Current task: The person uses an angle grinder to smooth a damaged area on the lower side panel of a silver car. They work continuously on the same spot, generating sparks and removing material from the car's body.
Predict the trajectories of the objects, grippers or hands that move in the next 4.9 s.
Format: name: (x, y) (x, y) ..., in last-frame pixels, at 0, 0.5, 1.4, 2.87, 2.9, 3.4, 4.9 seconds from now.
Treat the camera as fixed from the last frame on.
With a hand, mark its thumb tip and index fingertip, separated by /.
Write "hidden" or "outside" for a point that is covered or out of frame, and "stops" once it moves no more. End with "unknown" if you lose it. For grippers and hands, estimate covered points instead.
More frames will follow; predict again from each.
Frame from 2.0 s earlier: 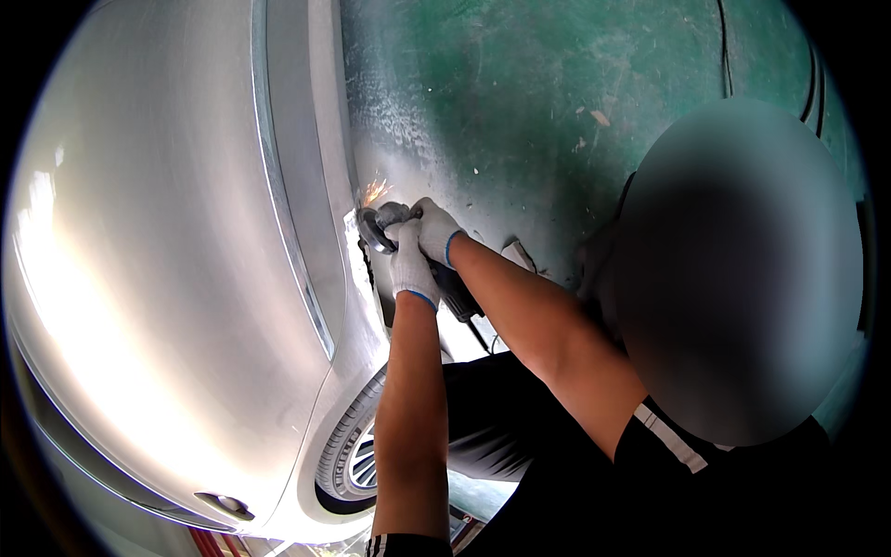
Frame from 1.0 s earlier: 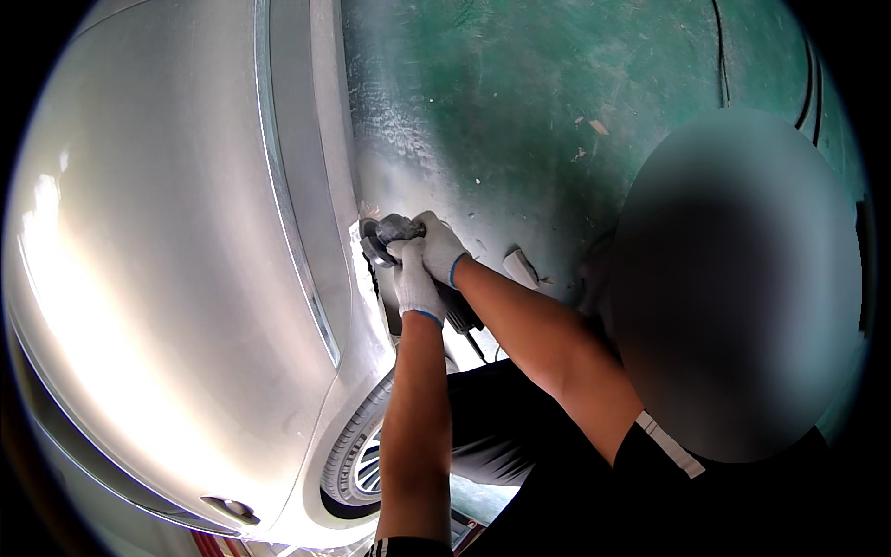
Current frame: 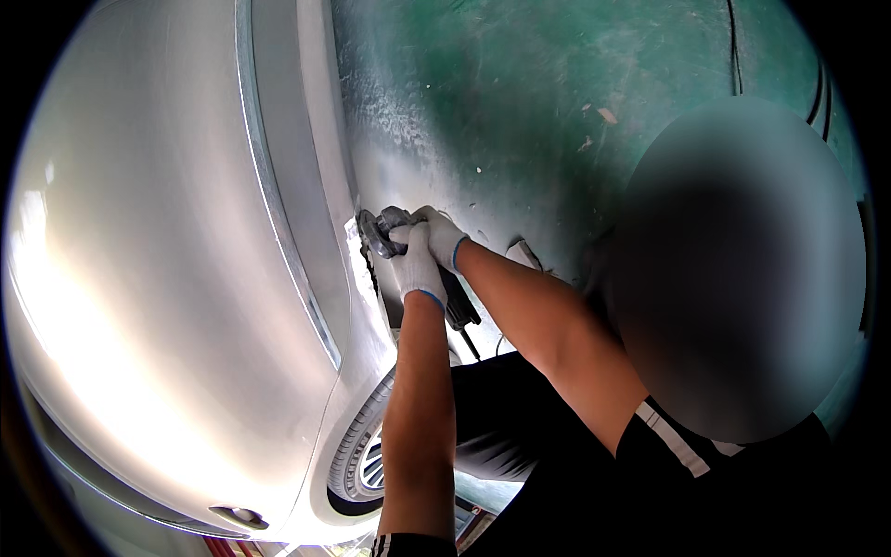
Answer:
blue and black angle grinder: (419, 265) (428, 262) (442, 302) (413, 265) (413, 267) (420, 287) (439, 323)
left hand: (421, 226)/(425, 230) (421, 223)/(426, 224) (425, 255)/(438, 263) (411, 263)/(426, 237) (413, 269)/(427, 241) (417, 285)/(426, 255) (435, 318)/(442, 290)
right hand: (394, 236)/(411, 225) (401, 235)/(419, 219) (410, 275)/(422, 267) (396, 270)/(406, 228) (399, 275)/(407, 234) (410, 293)/(405, 249) (430, 328)/(426, 288)

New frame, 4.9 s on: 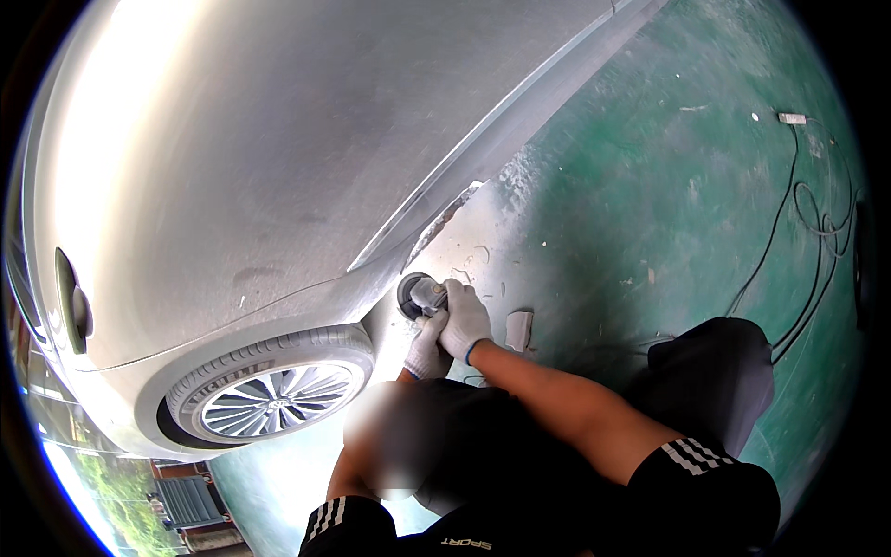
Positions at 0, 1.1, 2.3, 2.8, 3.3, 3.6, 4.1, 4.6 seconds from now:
blue and black angle grinder: (436, 322) (416, 332) (446, 301) (483, 260) (532, 247) (538, 255) (534, 265) (516, 251)
left hand: (443, 314)/(456, 300) (431, 315)/(418, 319) (454, 288)/(443, 291) (494, 257)/(485, 251) (522, 309)/(518, 244) (509, 324)/(530, 260) (524, 316)/(515, 282) (517, 303)/(500, 280)
right hand: (425, 319)/(450, 287) (413, 299)/(417, 304) (444, 262)/(428, 268) (486, 223)/(468, 230) (544, 216)/(529, 223) (548, 216)/(536, 226) (540, 232)/(527, 241) (504, 266)/(502, 268)

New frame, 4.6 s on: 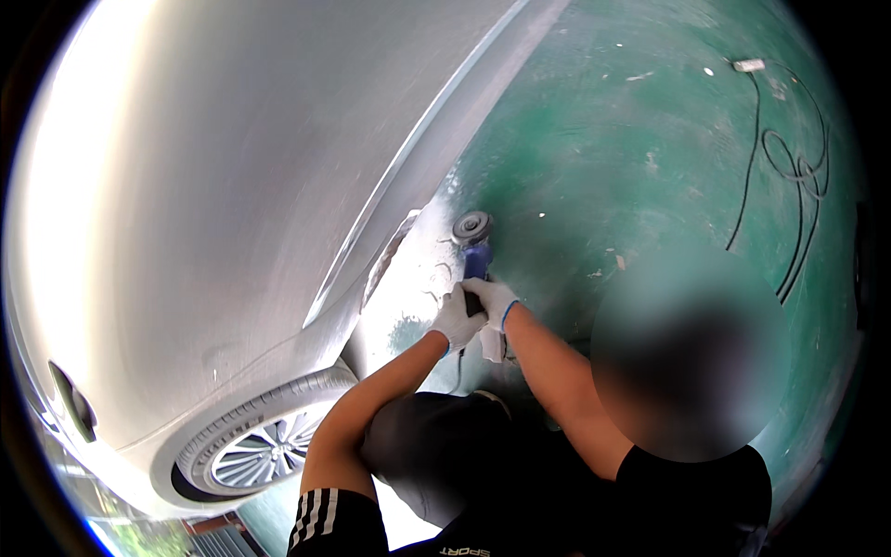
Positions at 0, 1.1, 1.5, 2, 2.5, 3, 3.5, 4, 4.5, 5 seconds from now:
small gray-brown scrap piece: (493, 344) (473, 337) (440, 296) (435, 314) (463, 291) stops
left hand: (485, 314)/(465, 293) (486, 329)/(472, 328) (436, 314)/(432, 311) (390, 325)/(408, 310) (416, 390)/(418, 404) (362, 490)/(354, 493) outside outside outside outside
right hand: (466, 279)/(465, 280) (517, 274)/(521, 274) (455, 279)/(452, 280) (436, 317)/(425, 305) (462, 382)/(470, 378) (574, 427)/(577, 417) (590, 555)/(579, 551) (652, 548)/(637, 542) (668, 536)/(654, 528) (656, 533)/(641, 524)

